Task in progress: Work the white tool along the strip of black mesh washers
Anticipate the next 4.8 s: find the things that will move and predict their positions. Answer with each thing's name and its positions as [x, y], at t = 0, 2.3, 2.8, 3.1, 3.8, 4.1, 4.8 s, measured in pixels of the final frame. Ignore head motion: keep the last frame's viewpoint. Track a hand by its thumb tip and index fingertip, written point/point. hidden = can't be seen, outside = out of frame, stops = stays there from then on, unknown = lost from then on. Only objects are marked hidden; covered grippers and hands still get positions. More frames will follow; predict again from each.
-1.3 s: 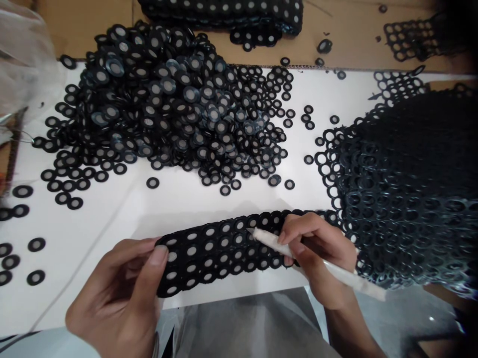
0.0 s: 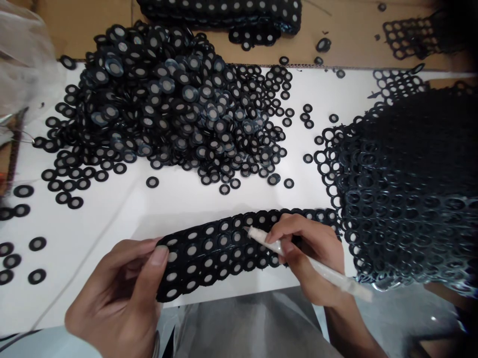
strip of black mesh washers: [243, 247] hidden [243, 250] [243, 250] [244, 249] [247, 239] [246, 232]
white pen-like tool: [309, 264] [326, 263] [317, 264] [312, 265] [327, 267] [324, 284] [249, 280]
right hand: [283, 243]/[269, 245] [295, 238]/[289, 247] [288, 243]/[278, 250] [281, 243]/[275, 248] [295, 239]/[289, 249] [290, 256]/[296, 270] [228, 282]/[229, 271]

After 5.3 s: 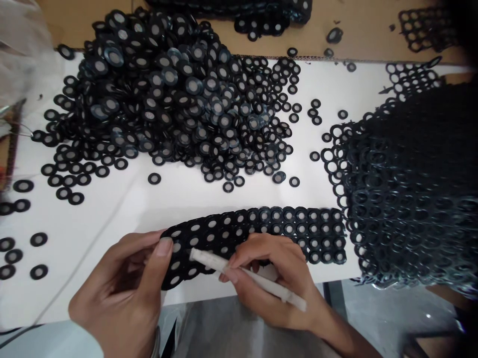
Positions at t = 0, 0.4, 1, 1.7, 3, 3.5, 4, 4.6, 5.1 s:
strip of black mesh washers: [250, 231] [251, 231] [250, 231] [250, 231] [251, 232] [250, 233] [251, 232] [254, 233] [254, 239]
white pen-like tool: [248, 278] [252, 281] [248, 282] [252, 284] [255, 285] [251, 284] [260, 287] [312, 273] [306, 259]
left hand: [165, 234]/[158, 238] [165, 235]/[159, 238] [162, 233]/[161, 240] [166, 233]/[159, 239] [161, 234]/[160, 239] [163, 232]/[161, 238] [164, 233]/[157, 237] [167, 232]/[162, 234] [170, 228]/[153, 220]
right hand: [227, 279]/[229, 271] [232, 279]/[231, 274] [227, 281]/[227, 277] [230, 284]/[230, 279] [236, 283]/[232, 281] [231, 284]/[227, 280] [243, 286]/[236, 285] [282, 252]/[269, 244] [275, 240]/[278, 246]

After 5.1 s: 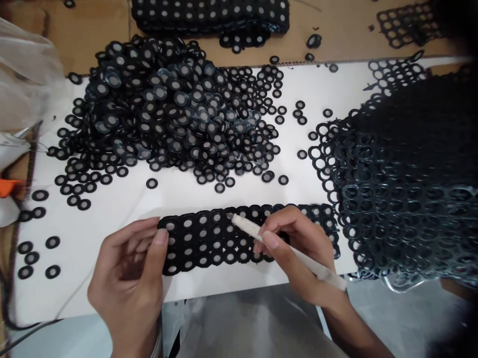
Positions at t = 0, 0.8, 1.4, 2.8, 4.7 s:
strip of black mesh washers: [245, 237] [246, 236] [246, 237] [246, 232] [228, 234]
white pen-like tool: [288, 252] [271, 246] [290, 257] [277, 253] [319, 219]
left hand: [164, 228]/[149, 222] [164, 228]/[147, 226] [165, 222]/[154, 220] [209, 246]/[205, 216] [162, 242]/[174, 247]
right hand: [260, 235]/[263, 241] [253, 241]/[248, 235] [271, 243]/[263, 243] [262, 268]/[267, 246] [284, 225]/[312, 238]

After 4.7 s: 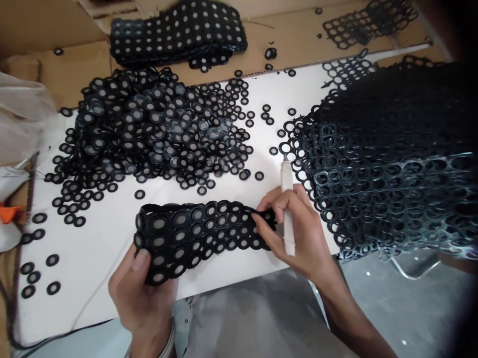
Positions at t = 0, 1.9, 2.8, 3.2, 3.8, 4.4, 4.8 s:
strip of black mesh washers: [208, 231] [201, 218] [199, 217] [197, 221] [261, 219] [260, 215] [249, 213]
white pen-like tool: [288, 207] [256, 218] [243, 225] [261, 229] [391, 222] [416, 220] [276, 228]
left hand: [148, 245]/[161, 249] [175, 234]/[180, 240] [173, 236]/[173, 250] [171, 239]/[170, 226] [178, 229]/[138, 209] [171, 227]/[151, 208] [165, 219]/[155, 215]
right hand: [261, 217]/[282, 225] [202, 273]/[250, 234] [178, 279]/[239, 245] [198, 268]/[255, 250] [322, 219]/[378, 232] [354, 197]/[369, 220] [293, 230]/[234, 226]

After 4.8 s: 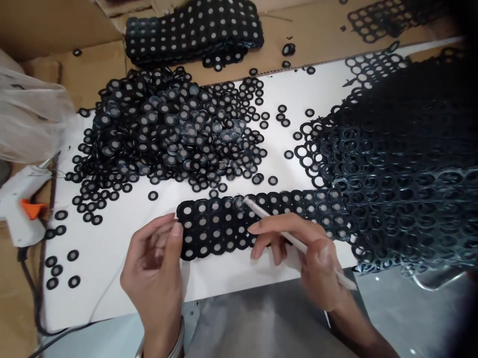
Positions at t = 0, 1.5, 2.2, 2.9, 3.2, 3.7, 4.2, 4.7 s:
strip of black mesh washers: [261, 219] [261, 215] [257, 214] [255, 217] [251, 217] [244, 216] stops
white pen-like tool: [297, 242] [262, 240] [274, 239] [275, 239] [278, 235] [287, 249] [261, 251] [256, 248]
left hand: [178, 222]/[167, 217] [180, 219]/[169, 212] [195, 219]/[181, 212] [215, 223]/[186, 207] [206, 218]/[172, 202] [192, 216]/[168, 202] [193, 216]/[169, 204] [194, 216]/[172, 209]
right hand: [318, 247]/[249, 235] [251, 233]/[249, 244] [271, 221]/[265, 246] [266, 213]/[263, 243] [275, 211]/[270, 237] [250, 245]/[274, 243] [241, 249]/[231, 249] [236, 248]/[229, 229]

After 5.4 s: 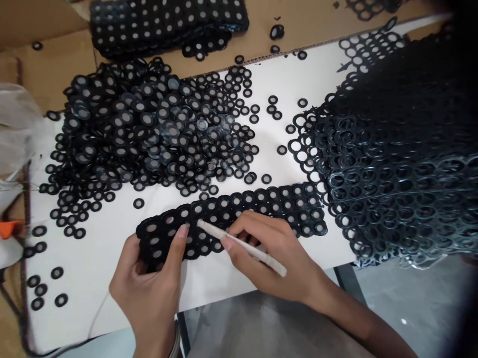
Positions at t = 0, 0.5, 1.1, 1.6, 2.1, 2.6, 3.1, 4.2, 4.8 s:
strip of black mesh washers: [235, 219] [233, 220] [233, 219] [234, 220] [232, 221] [232, 222] [233, 222] [231, 223] [233, 233]
white pen-like tool: [241, 247] [242, 250] [243, 250] [233, 246] [243, 255] [244, 258] [240, 254] [255, 258] [293, 293]
left hand: [187, 224]/[169, 241] [185, 226]/[168, 240] [185, 227]/[167, 241] [186, 230]/[167, 235] [185, 230]/[166, 243] [184, 230]/[167, 240] [182, 232]/[166, 237] [183, 230]/[167, 242] [185, 237]/[166, 229]
right hand: [224, 247]/[231, 257] [224, 250]/[232, 258] [226, 248]/[234, 257] [223, 245]/[226, 255] [224, 247]/[239, 266] [224, 252]/[240, 268] [223, 251]/[236, 268] [235, 244]/[211, 243] [256, 276]/[254, 302]

